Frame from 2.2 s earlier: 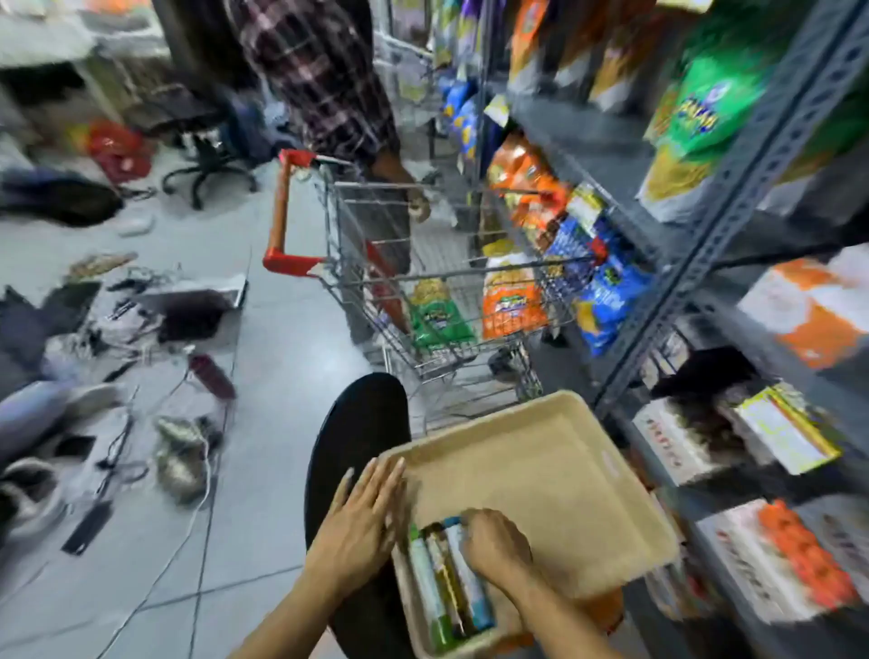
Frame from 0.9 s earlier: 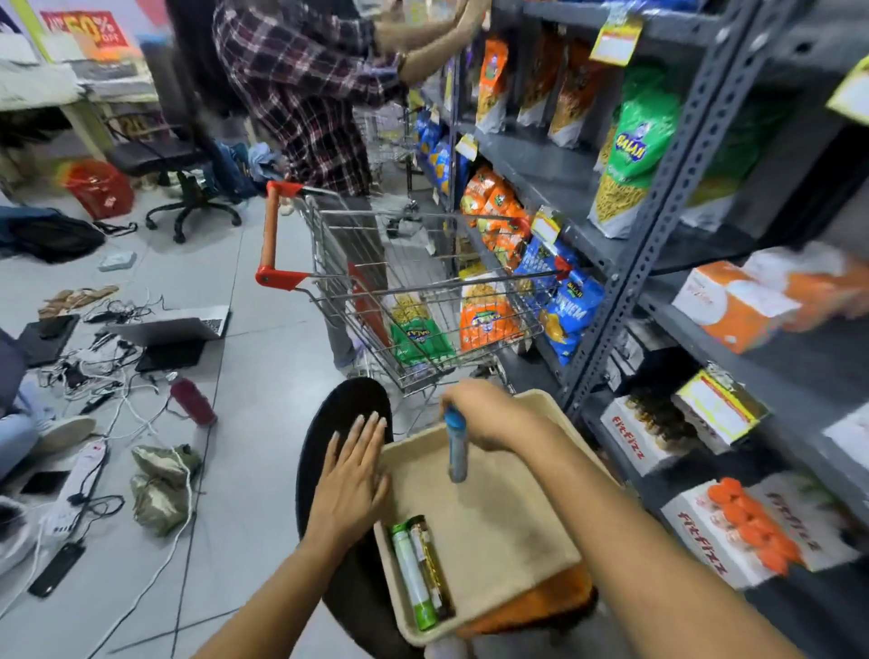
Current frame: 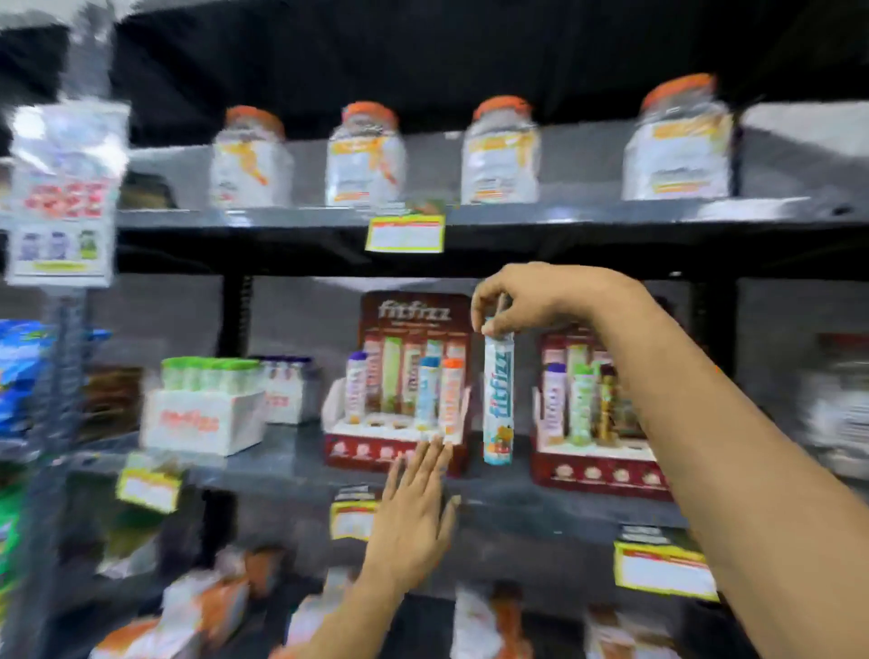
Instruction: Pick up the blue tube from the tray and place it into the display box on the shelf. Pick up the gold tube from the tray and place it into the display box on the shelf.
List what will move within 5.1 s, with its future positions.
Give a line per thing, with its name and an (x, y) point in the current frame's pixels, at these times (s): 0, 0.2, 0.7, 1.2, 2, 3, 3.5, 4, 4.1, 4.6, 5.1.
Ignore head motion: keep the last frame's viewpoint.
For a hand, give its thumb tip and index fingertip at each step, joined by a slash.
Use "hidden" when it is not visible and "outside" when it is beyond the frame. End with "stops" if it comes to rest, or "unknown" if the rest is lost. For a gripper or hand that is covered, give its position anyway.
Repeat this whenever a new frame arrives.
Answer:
blue fitfizz tube: (498, 394) (607, 388) (636, 386) (638, 406) stops
gold fitfizz tube: hidden hidden hidden hidden hidden hidden hidden outside outside (201, 448) (384, 375)
left hand: (454, 496)/(447, 447) (524, 486)/(516, 453) (521, 482)/(509, 506) (519, 482)/(508, 505) (408, 559)/(402, 505) unknown
right hand: (481, 331)/(473, 330) (580, 332)/(574, 335) (627, 343)/(621, 347) (631, 368)/(623, 365) (442, 423)/(432, 404) unknown

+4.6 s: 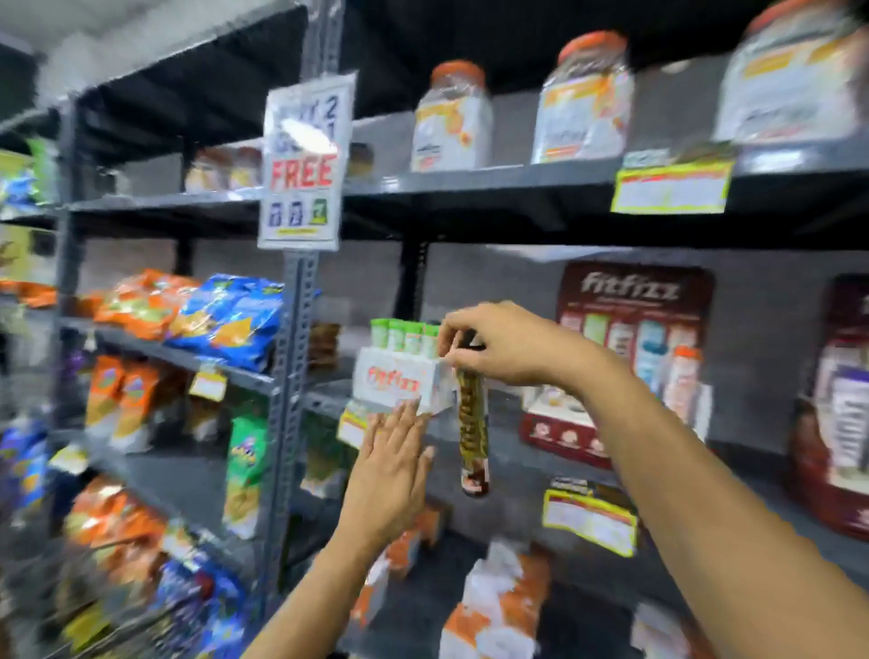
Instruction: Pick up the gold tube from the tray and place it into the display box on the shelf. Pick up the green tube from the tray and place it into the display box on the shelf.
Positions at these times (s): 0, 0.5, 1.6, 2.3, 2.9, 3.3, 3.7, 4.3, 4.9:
gold fitfizz tube: (472, 421) (617, 359) (610, 377) stops
green fitfizz tube: outside outside outside outside outside outside outside outside (461, 422)
left hand: (430, 449)/(425, 419) (520, 442)/(508, 446) (517, 442)/(506, 458) (342, 569)/(334, 521) outside outside outside outside (410, 456)/(402, 442)
right hand: (445, 358)/(439, 357) (610, 304)/(608, 288) (607, 344)/(601, 336) (389, 504)/(383, 491) outside outside outside outside (416, 363)/(423, 356)

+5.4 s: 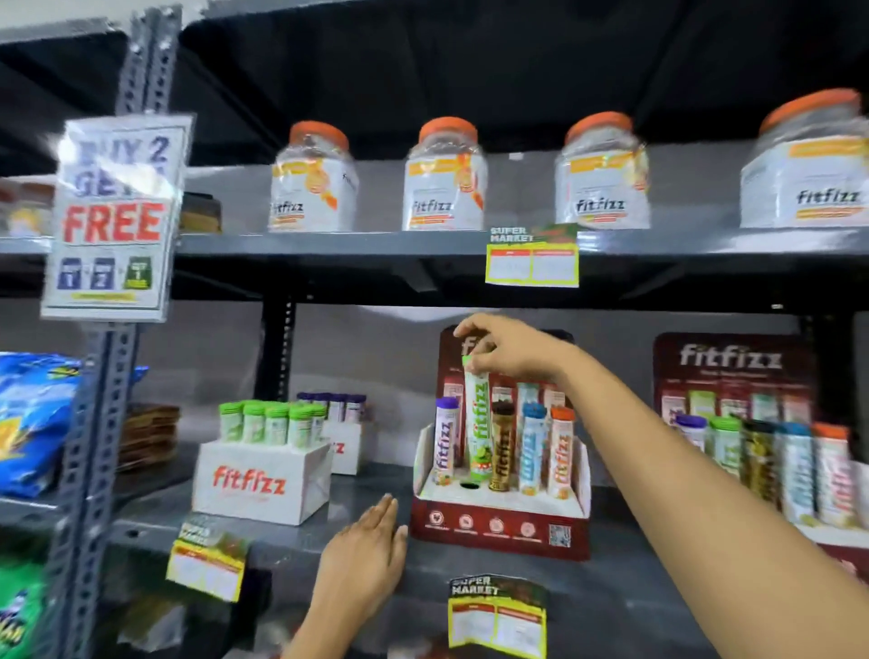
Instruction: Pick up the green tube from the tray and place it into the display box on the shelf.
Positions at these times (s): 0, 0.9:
green fitfizz tube: (477, 419) (472, 443)
right hand: (470, 369)/(457, 341) (465, 405)/(460, 390)

